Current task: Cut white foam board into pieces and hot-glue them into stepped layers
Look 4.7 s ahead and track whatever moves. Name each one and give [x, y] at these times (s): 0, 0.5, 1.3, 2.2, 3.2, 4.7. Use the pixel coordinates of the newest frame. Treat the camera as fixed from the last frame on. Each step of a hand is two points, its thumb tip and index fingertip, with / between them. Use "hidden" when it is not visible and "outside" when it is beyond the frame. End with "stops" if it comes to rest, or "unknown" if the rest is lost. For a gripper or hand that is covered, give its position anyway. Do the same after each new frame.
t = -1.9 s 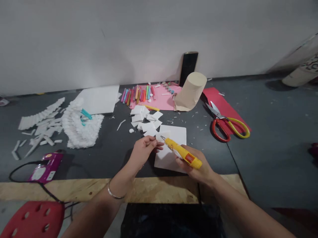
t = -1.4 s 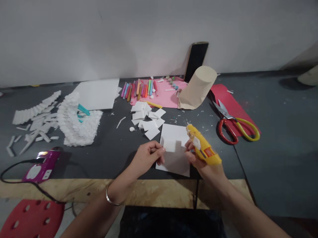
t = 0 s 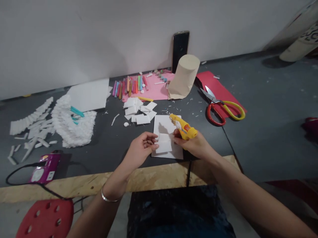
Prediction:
yellow hot glue gun: [183, 127] [183, 128] [183, 128] [183, 127] [182, 127] [163, 125]
small white foam rectangle: [163, 139] [164, 135] [164, 136] [166, 138] [166, 139] [169, 141]
left hand: [159, 145]/[158, 139] [160, 144]/[159, 132] [160, 141]/[159, 131] [113, 112]/[114, 108] outside/[1, 77] [129, 91]/[130, 93]
right hand: [173, 138]/[175, 135] [172, 138]/[174, 135] [172, 137]/[173, 134] [174, 135]/[174, 134] [175, 133]/[174, 132] [173, 130]/[163, 122]

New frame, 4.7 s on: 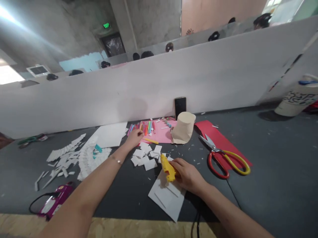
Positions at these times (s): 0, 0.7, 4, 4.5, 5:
left hand: [143, 134]/[143, 136] [156, 132]/[155, 129] [158, 122]/[156, 120] [91, 140]/[88, 138] unknown

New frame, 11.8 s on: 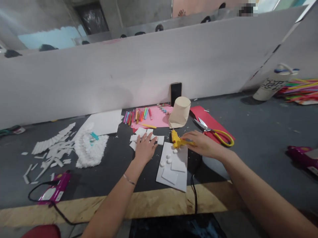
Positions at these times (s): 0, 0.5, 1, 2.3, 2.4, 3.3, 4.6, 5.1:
yellow hot glue gun: [179, 140] [179, 139] [188, 129] [181, 133] [181, 133] [181, 133] hidden hidden
left hand: [156, 144]/[157, 138] [159, 142]/[162, 137] [158, 137]/[160, 137] [159, 139]/[158, 140] [159, 139]/[158, 139] [160, 140]/[159, 136] [70, 134]/[63, 142] unknown
right hand: [186, 144]/[181, 141] [187, 143]/[182, 139] [196, 132]/[191, 133] [190, 135]/[187, 139] stops

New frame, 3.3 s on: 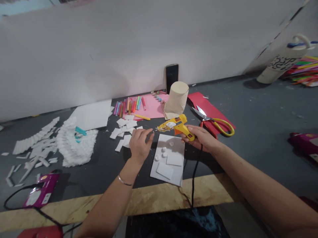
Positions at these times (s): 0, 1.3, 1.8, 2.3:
yellow hot glue gun: [176, 126] hidden hidden [187, 120]
left hand: [152, 134]/[152, 130] [32, 136]/[28, 145] unknown

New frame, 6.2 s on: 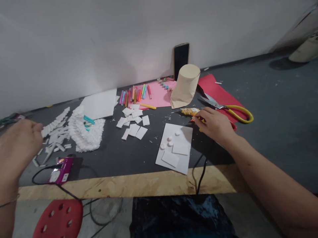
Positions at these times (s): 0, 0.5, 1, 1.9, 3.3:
small white foam rectangle: [180, 147] [180, 147] [180, 147] [180, 147] [174, 143]
right hand: [195, 118]/[196, 119] [195, 118]/[195, 119] [189, 130]/[187, 132] [179, 134]/[172, 132] [180, 147]/[171, 140]

